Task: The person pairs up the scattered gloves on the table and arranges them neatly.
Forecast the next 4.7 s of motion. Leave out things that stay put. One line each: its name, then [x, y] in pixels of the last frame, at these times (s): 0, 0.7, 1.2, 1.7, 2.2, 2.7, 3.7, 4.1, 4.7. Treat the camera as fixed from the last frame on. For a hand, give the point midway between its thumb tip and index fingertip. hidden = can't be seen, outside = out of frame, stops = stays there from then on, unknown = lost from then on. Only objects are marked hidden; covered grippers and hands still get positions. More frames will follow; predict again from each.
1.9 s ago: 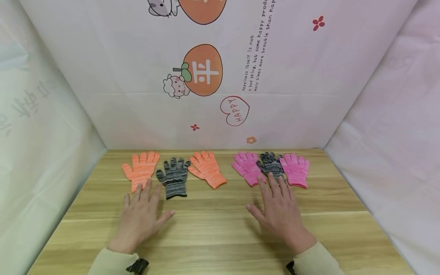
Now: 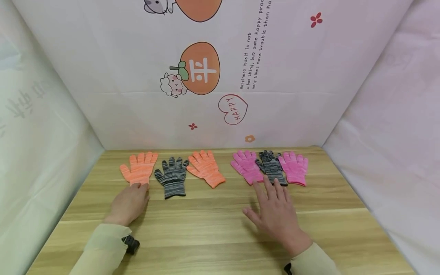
orange knit glove: [140, 171] [138, 178] [138, 179] [134, 182] [133, 183] [135, 188] [135, 190] stops
left hand: [152, 195] [147, 198] [145, 198] [142, 201] [141, 203] [140, 208] [130, 207] [130, 208] [131, 203]

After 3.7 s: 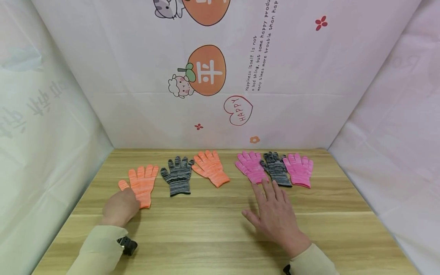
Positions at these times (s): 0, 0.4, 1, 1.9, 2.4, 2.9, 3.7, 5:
orange knit glove: [142, 186] [142, 187] [141, 188] [141, 192] [142, 194] [144, 198] [145, 205] [150, 218]
left hand: [137, 203] [137, 204] [138, 200] [141, 203] [142, 202] [144, 205] [147, 213] [153, 227]
right hand: [253, 196] [252, 197] [250, 196] [244, 190] [241, 188] [236, 186] [233, 180] [228, 176]

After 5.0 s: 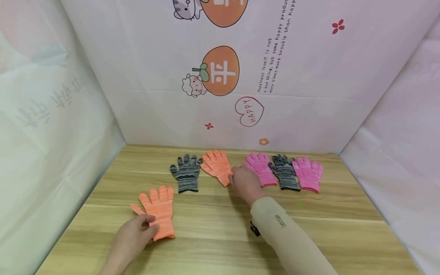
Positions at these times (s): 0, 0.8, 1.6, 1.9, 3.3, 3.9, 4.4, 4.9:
orange knit glove: [159, 212] [162, 215] [163, 217] [165, 216] [182, 224] [193, 226] [203, 227] [209, 226]
orange knit glove: [219, 167] [219, 167] [220, 167] [223, 168] [224, 170] [225, 170] [227, 170] [230, 169]
left hand: [162, 222] [165, 224] [166, 227] [167, 228] [184, 232] [194, 235] [204, 238] [211, 240]

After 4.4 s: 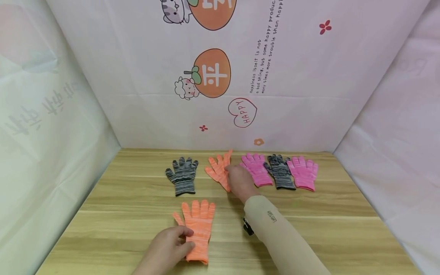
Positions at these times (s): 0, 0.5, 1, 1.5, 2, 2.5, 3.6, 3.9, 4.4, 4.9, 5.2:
orange knit glove: [198, 229] [204, 229] [207, 228] [214, 228] [219, 226] [223, 223] [227, 218] stops
orange knit glove: [222, 171] [224, 170] [225, 167] [228, 166] [231, 166] [233, 166] [235, 167] [234, 169] [232, 173] [231, 177] [231, 177]
left hand: [199, 240] [206, 242] [209, 241] [214, 242] [218, 240] [221, 236] [225, 232] stops
right hand: [231, 172] [231, 171] [232, 168] [235, 167] [239, 168] [241, 167] [243, 170] [242, 172] [240, 176] stops

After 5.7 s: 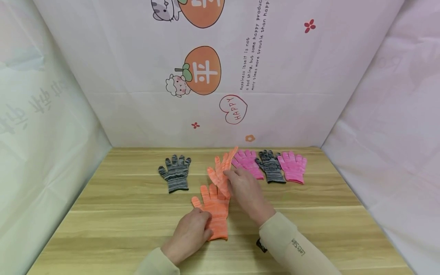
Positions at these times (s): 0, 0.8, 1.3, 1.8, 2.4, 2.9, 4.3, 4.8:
orange knit glove: [216, 210] [208, 212] [205, 228] stops
orange knit glove: [222, 176] [214, 185] [209, 194] [207, 200] [206, 204] [207, 206] [211, 206] [212, 206]
left hand: [214, 230] [209, 230] [209, 233] [208, 233] [210, 233] [209, 234] stops
right hand: [230, 177] [221, 185] [217, 191] [215, 196] [214, 201] [214, 203] [220, 208] [224, 216]

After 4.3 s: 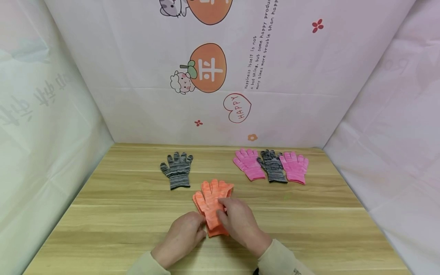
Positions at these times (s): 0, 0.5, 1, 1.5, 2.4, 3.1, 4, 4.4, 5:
left hand: [207, 233] [208, 233] [215, 233] [217, 232] [219, 234] [218, 236] [203, 194] [205, 195] [200, 193]
right hand: [222, 206] [226, 215] [228, 217] [228, 216] [228, 218] [228, 220] [224, 225] stops

